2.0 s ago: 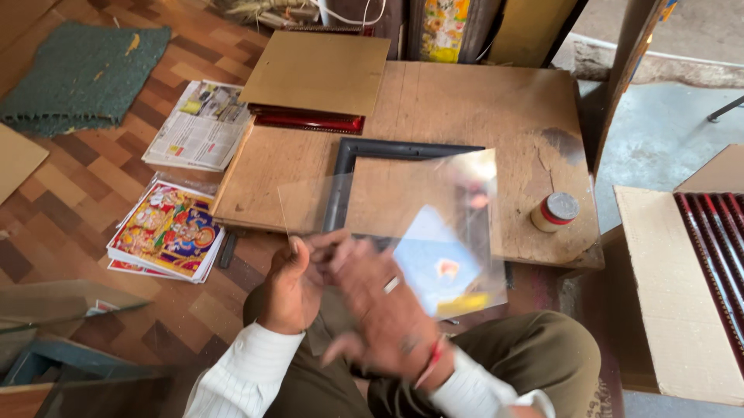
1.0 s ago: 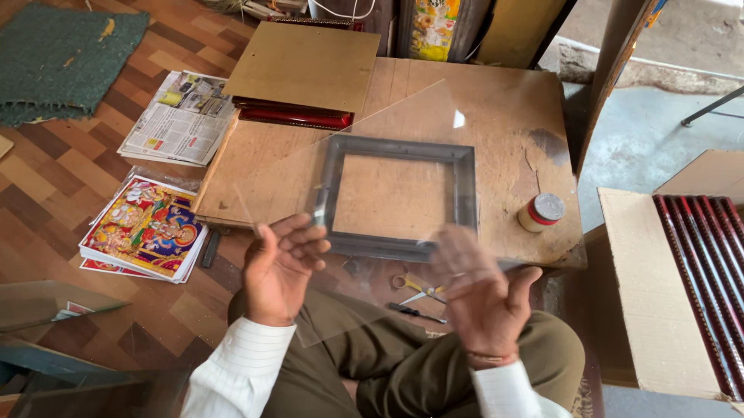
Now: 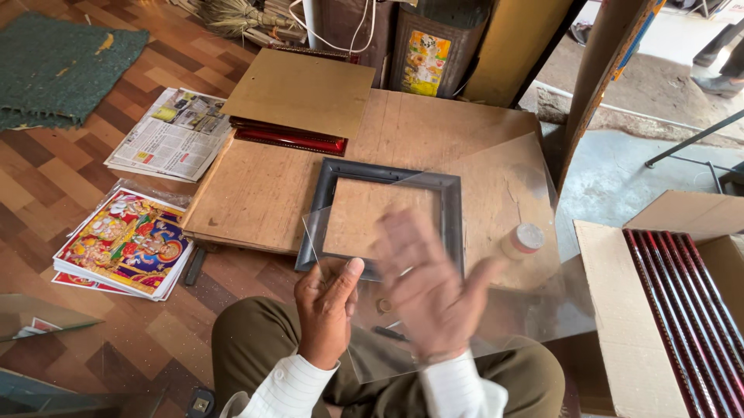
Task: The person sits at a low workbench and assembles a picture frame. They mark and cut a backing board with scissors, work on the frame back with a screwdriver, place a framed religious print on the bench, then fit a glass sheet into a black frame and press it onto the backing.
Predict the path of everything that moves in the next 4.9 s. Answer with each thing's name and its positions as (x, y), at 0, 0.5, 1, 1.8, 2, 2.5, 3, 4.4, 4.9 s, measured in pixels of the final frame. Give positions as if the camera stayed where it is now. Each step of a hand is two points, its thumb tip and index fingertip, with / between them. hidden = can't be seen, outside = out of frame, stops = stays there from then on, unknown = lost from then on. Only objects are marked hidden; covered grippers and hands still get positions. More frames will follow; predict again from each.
clear glass sheet: (448, 258) (409, 247) (425, 233) (415, 209) (401, 205) (397, 212) stops
black picture frame: (384, 223) (384, 223) (388, 220) (247, 211) (230, 213) (236, 211) (223, 210) stops
small jar with red and silver lid: (522, 242) (522, 242) (522, 242) (522, 242) (522, 242) (517, 233) (524, 230) (506, 234) (506, 234)
left hand: (355, 263)/(352, 280) (345, 253)/(348, 269) (319, 246)/(301, 245) (155, 246)/(160, 243) (141, 241)/(145, 238) (150, 256)/(131, 260) (280, 237)/(273, 226) (360, 254)/(361, 219) (359, 255)/(358, 221)
right hand: (503, 260)/(410, 214) (456, 306)/(429, 273) (456, 290)/(450, 260) (476, 206)/(472, 190) (441, 227)/(422, 203) (492, 236)/(524, 211) (502, 232)/(539, 216) (402, 265)/(436, 232) (389, 271)/(412, 221)

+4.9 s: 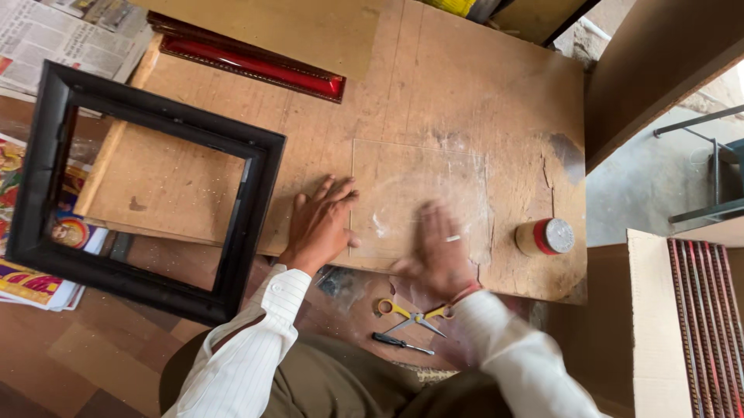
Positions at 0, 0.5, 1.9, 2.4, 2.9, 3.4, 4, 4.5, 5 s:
left hand: (353, 242)/(354, 196) (353, 242)/(354, 198) (349, 217)/(355, 145) (347, 216)/(351, 144) (346, 216)/(352, 148) (349, 210)/(350, 131) (353, 211)/(346, 122) (349, 188)/(364, 135) (355, 176)/(368, 141)
right hand: (390, 264)/(423, 201) (367, 282)/(389, 207) (410, 188)/(464, 152) (419, 177)/(467, 147) (441, 173)/(486, 153) (339, 240)/(357, 164) (344, 271)/(359, 192) (340, 214)/(365, 142) (332, 240)/(365, 168)

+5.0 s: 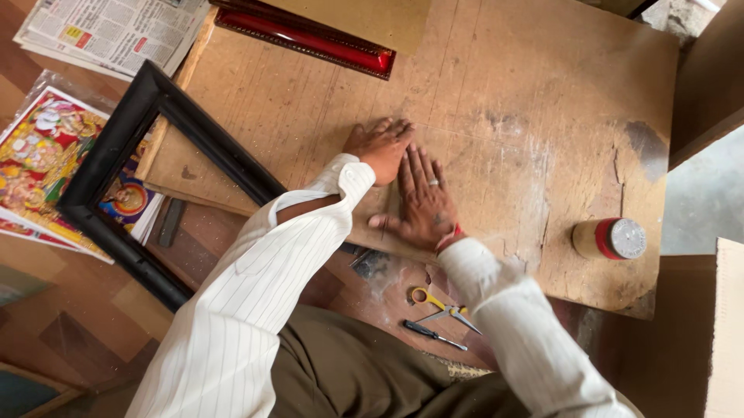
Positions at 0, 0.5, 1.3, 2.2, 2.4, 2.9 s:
left hand: (398, 158)/(415, 122) (393, 167)/(413, 128) (387, 207)/(409, 130) (385, 204)/(406, 130) (386, 204)/(408, 131) (382, 200)/(404, 132)
right hand: (370, 222)/(409, 151) (350, 286)/(392, 215) (397, 289)/(454, 235) (334, 293)/(399, 233) (413, 290)/(480, 246) (353, 240)/(405, 188)

